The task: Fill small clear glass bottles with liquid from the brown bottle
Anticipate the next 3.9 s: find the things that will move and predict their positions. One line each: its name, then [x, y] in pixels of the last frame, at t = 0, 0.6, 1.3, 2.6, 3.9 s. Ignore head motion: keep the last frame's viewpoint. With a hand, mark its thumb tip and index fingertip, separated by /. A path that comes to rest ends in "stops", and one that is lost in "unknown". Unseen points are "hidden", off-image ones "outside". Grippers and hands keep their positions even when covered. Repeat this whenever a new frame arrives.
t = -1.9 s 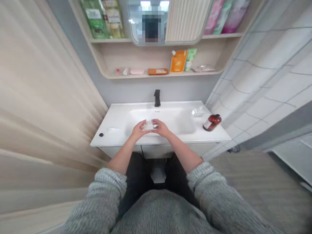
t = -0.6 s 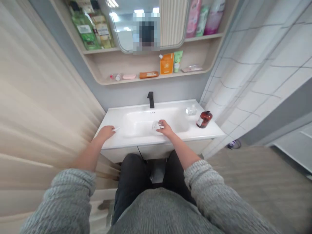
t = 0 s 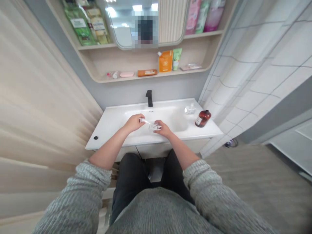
white pump cap with tube: [144, 121] [152, 122] [152, 122] [153, 123] [151, 125]
left hand: [144, 123]/[145, 120] [152, 124]/[154, 123] [152, 125]/[152, 121] [152, 124]/[151, 123] [152, 127]/[153, 126]

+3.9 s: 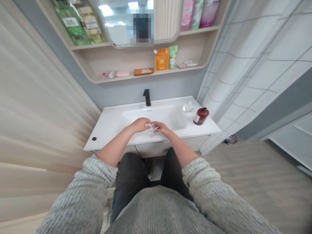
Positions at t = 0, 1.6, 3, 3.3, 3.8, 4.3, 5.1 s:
small clear glass bottle: [154, 129] hidden [106, 122] stops
white pump cap with tube: [149, 125] hidden [103, 118] stops
small clear glass bottle: [187, 109] [187, 109] [186, 107] [185, 107] [167, 110] [149, 130] [147, 132]
white pump cap with tube: [190, 103] [190, 103] hidden hidden [170, 105] [149, 126] [145, 128]
left hand: [150, 127]/[152, 125] [112, 118]/[103, 114] [139, 131]/[138, 130] [139, 131]/[138, 131] [138, 132]/[138, 131] [137, 131]/[138, 131] [146, 129]/[147, 127]
right hand: [153, 132]/[151, 125] [153, 126]/[153, 125] [181, 107]/[186, 103] [183, 107]/[187, 103] [166, 114]/[167, 105] [149, 135]/[151, 117] [147, 138]/[147, 128]

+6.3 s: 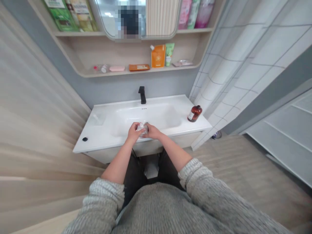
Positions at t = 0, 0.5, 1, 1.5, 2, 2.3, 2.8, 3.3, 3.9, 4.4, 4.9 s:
white pump cap with tube: [141, 125] [142, 125] [142, 125] [141, 125] [142, 124] [142, 125] [142, 125] [141, 125] [139, 122] [140, 123] [136, 121]
left hand: [145, 129]/[141, 125] [145, 129]/[141, 125] [145, 130]/[141, 126] [145, 129]/[140, 125] [146, 129]/[141, 125] [145, 129]/[140, 125] [145, 129]/[141, 125] [145, 129]/[143, 126] [144, 123]/[142, 123] [143, 124]/[142, 122] [140, 123]/[140, 121]

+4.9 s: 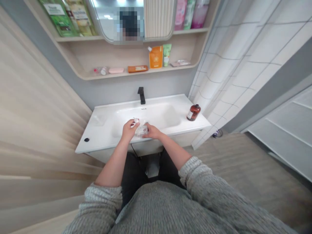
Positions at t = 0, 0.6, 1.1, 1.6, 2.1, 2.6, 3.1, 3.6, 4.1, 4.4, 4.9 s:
white pump cap with tube: [136, 122] [127, 120] [95, 125] [103, 131] stops
left hand: [139, 123]/[139, 121] [130, 120]/[129, 119] [101, 124]/[96, 125] [103, 134]/[103, 130] [105, 131]/[106, 126] [140, 135]/[140, 127] [145, 136]/[143, 127] [144, 133]/[140, 125] stops
right hand: [143, 138]/[143, 129] [143, 138]/[143, 129] [143, 138]/[143, 129] [143, 138]/[143, 129] [143, 138]/[143, 129] [143, 137]/[143, 126] [144, 138]/[143, 121] [163, 136]/[163, 129] [187, 118]/[203, 112] [187, 115]/[201, 109] unknown

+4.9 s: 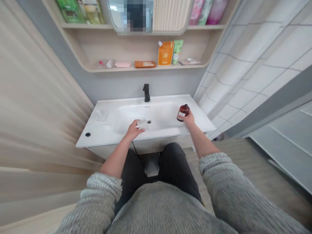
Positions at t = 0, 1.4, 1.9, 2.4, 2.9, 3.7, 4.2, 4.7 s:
small clear glass bottle: [142, 124] [139, 118] [143, 119] stops
left hand: [145, 130]/[141, 122] [143, 124]/[138, 117] [145, 125]/[140, 116] [146, 126]/[142, 118] [146, 127]/[142, 118] stops

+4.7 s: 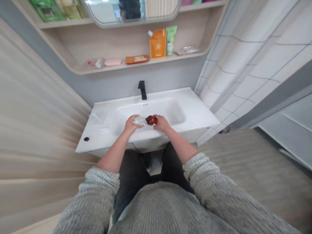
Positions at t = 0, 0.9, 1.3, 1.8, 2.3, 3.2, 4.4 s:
left hand: [142, 126]/[140, 117] [140, 125]/[140, 115] [140, 124]/[140, 115] [140, 123]/[140, 114] [140, 122]/[141, 113] stops

